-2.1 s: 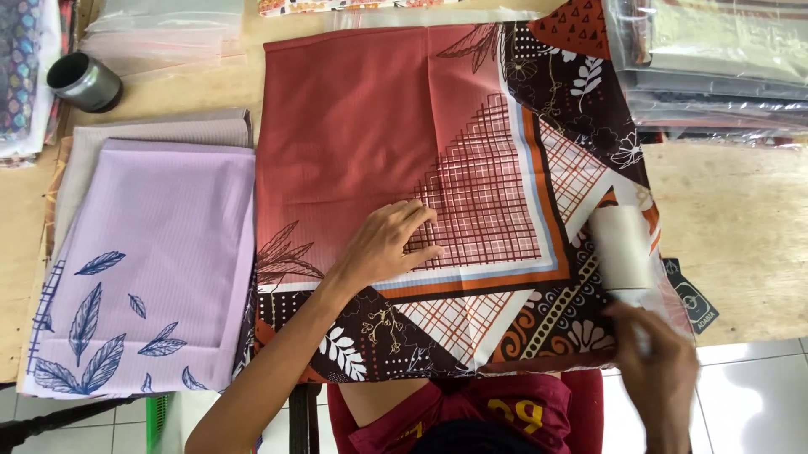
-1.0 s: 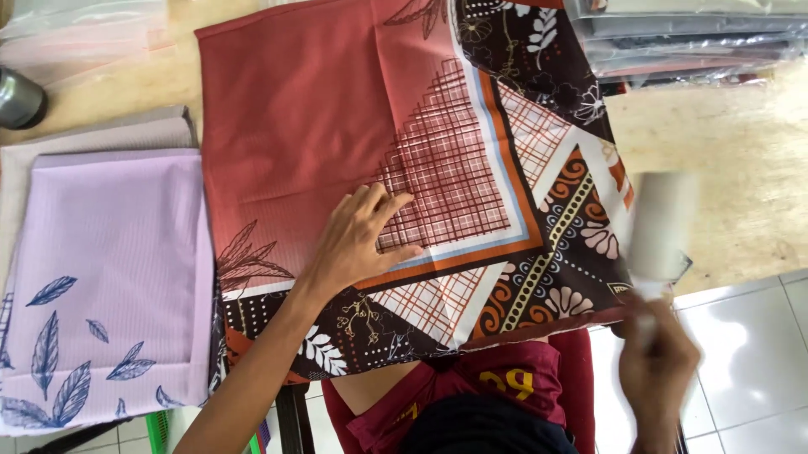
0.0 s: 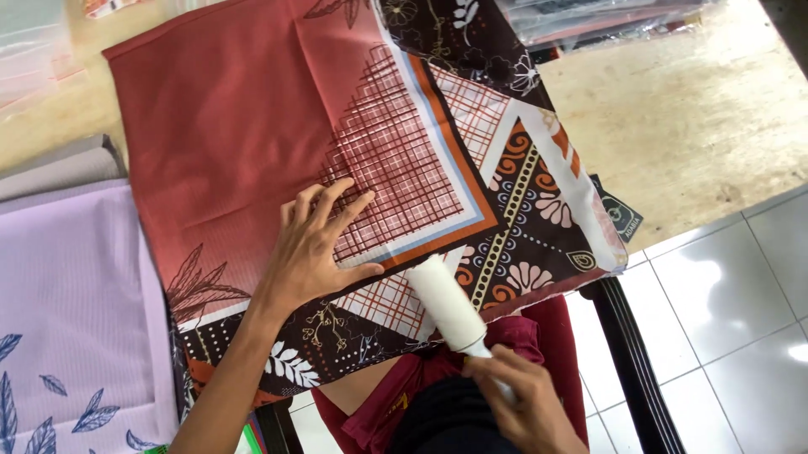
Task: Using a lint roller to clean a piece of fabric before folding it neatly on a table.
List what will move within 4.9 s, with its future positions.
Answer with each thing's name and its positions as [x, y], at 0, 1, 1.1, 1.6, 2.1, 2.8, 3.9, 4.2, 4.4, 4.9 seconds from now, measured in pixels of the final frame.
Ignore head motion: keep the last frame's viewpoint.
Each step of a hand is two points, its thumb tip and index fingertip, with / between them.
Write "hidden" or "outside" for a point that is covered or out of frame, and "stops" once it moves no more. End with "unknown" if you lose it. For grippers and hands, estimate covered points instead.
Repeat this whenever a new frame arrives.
white lint roller: [453, 310] [532, 297] [578, 292] [487, 332] [636, 313] [602, 277] [656, 279] [618, 177] [534, 146] [529, 145]
left hand: [381, 273]/[371, 192] [381, 275]/[372, 196] [381, 275]/[372, 196] [381, 274]/[373, 195] [383, 273]/[374, 194] [378, 272]/[369, 195] [380, 267]/[367, 194] [363, 199]/[350, 150] [396, 85]/[384, 35] outside
right hand: [474, 377]/[462, 374] [529, 352]/[519, 343] [560, 332]/[559, 327] [498, 368]/[490, 368] [602, 351]/[579, 357] [588, 326]/[564, 328] [618, 327]/[597, 328] [592, 242]/[575, 241] [541, 216]/[531, 228] [541, 203]/[523, 213]

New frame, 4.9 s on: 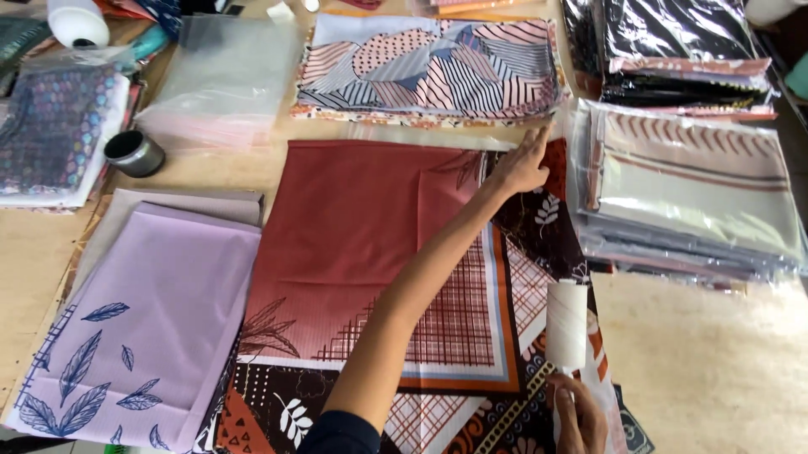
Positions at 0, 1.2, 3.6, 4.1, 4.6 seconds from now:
white lint roller: [567, 333] [621, 294] [604, 308] stops
rust-red patterned fabric: [417, 303] [411, 343] hidden outside outside
left hand: [539, 170]/[552, 113] [377, 334]/[364, 352] unknown
right hand: [563, 384]/[546, 385] [625, 352]/[651, 326] unknown

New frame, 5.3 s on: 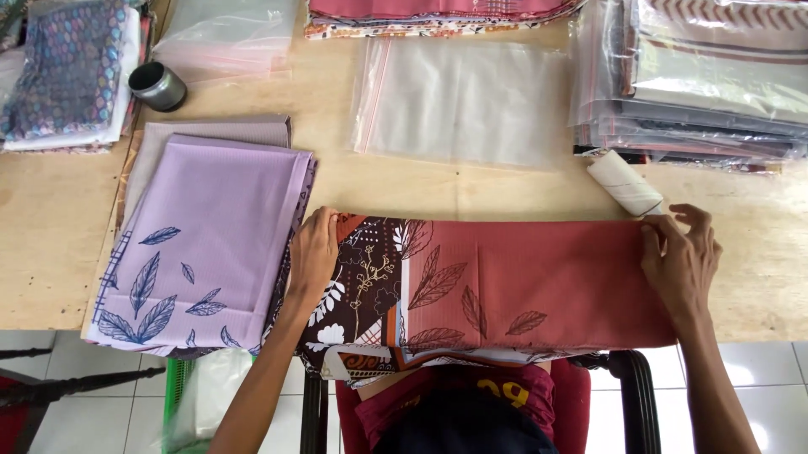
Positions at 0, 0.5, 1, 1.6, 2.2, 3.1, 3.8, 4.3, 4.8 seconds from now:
white lint roller: [634, 192] [626, 191] [671, 112] [660, 100] [783, 197] [762, 393] [740, 378] [738, 362] [771, 378]
rust-red patterned fabric: [492, 290] [486, 290] [488, 253] [490, 250] [490, 255] [485, 255] [498, 247] [495, 245] [490, 249]
left hand: [330, 219]/[336, 217] [329, 219]/[334, 218] [335, 165]/[336, 170] [339, 155]/[340, 154] [347, 281]/[315, 248] [347, 354]/[311, 343] [308, 358]/[309, 360] [305, 358]/[304, 359] [312, 355]/[302, 353]
right hand: [648, 231]/[648, 222] [645, 230]/[637, 222] [678, 163]/[668, 159] [671, 140]/[659, 141] [727, 241]/[732, 224] [679, 359]/[701, 361] [680, 359]/[687, 366] [664, 359]/[675, 363] [706, 363]/[702, 354]

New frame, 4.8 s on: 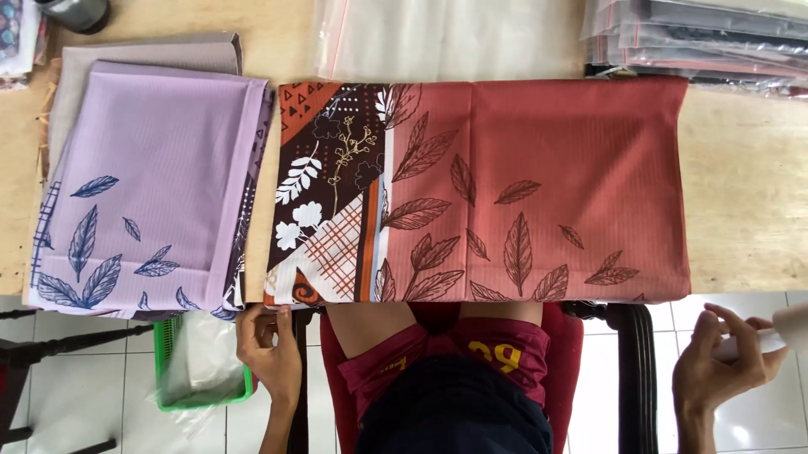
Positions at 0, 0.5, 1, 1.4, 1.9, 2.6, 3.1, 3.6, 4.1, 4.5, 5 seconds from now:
white lint roller: [785, 332] [743, 198] [577, 52] [587, 40] [612, 34] [802, 41] [792, 42] outside outside outside [719, 7]
rust-red patterned fabric: [480, 192] [477, 196] [477, 196] [475, 203] [475, 198] [478, 211] [477, 218] [472, 216] [480, 205] stops
left hand: [282, 308]/[272, 305] [267, 312]/[240, 321] [404, 95]/[390, 72] [399, 91]/[387, 86] [441, 104]/[447, 76] [554, 162]/[569, 115] [600, 116]/[626, 95] [597, 93]/[604, 79] [567, 88]/[556, 77] [512, 93]/[508, 87] [521, 96]/[513, 94]
right hand: [710, 316]/[707, 307] [655, 247]/[663, 233] [590, 106]/[569, 107] [603, 85]/[587, 91] [602, 85]/[592, 83] [668, 95]/[693, 89] [666, 104]/[680, 99] [682, 101]/[697, 98] [695, 102]/[699, 82] [693, 111]/[695, 81] [620, 91]/[629, 68]

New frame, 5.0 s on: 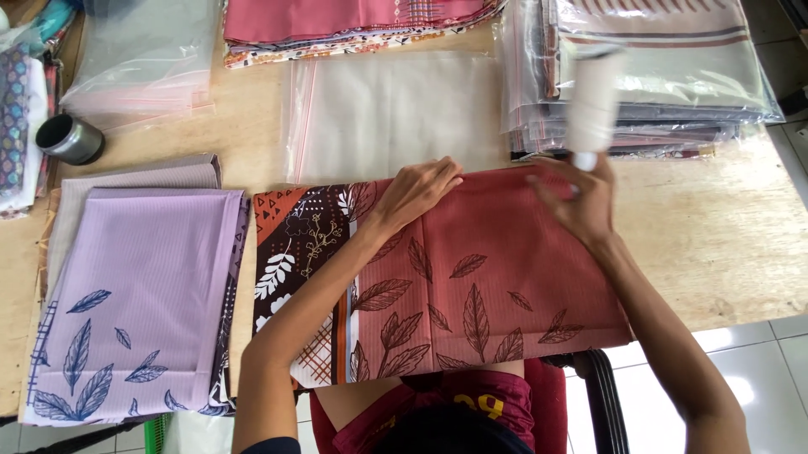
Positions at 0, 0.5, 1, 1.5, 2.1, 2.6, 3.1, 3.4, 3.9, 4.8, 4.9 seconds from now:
white lint roller: [591, 110] [467, 109] [523, 99] [601, 83] [625, 94] [680, 160] [461, 321] [485, 316] [609, 280] [624, 199] [567, 220]
left hand: [457, 181]/[451, 180] [455, 189]/[451, 183] [412, 185]/[397, 182] [339, 180]/[334, 176] [314, 175]/[302, 179] [349, 197]/[328, 175] [422, 283]/[425, 235] [424, 289]/[428, 233] [413, 264]/[410, 214] [395, 250]/[385, 195] [396, 250]/[384, 195]
right hand: [534, 174]/[536, 157] [471, 189]/[471, 184] [533, 189]/[536, 177] [592, 172]/[588, 160] [592, 153]/[599, 149] [631, 225]/[616, 225] [469, 384]/[480, 366] [496, 369]/[510, 351] [589, 336]/[606, 329] [603, 253]/[617, 246] [550, 276]/[558, 267]

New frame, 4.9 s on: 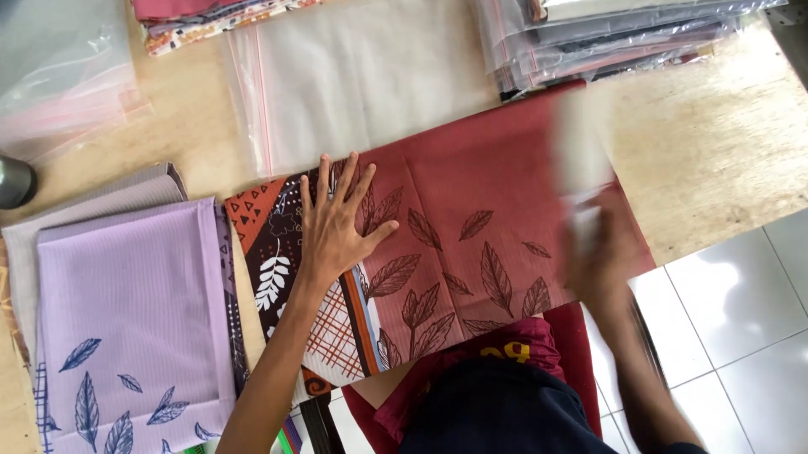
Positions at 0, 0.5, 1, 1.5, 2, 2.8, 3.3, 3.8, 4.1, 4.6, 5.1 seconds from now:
white lint roller: [581, 154] [610, 172] [499, 231] [531, 237] [641, 212] [539, 231] [603, 217] [626, 230] [702, 222] [390, 261] [409, 246]
left hand: [401, 223]/[374, 165] [401, 224]/[374, 163] [402, 225]/[377, 165] [402, 225]/[376, 166] [399, 226]/[373, 163] [398, 225]/[370, 166] [397, 227]/[371, 167] [396, 228]/[370, 164] [401, 263]/[375, 203] [359, 343]/[330, 300] [366, 346]/[325, 298]
right hand: [570, 217]/[577, 206] [601, 223]/[612, 214] [520, 283]/[522, 270] [540, 306]/[545, 290] [622, 272]/[645, 259] [548, 303]/[556, 285] [594, 285]/[614, 263] [620, 297]/[627, 280] [663, 294]/[660, 275] [437, 257]/[428, 244] [448, 244]/[435, 227]

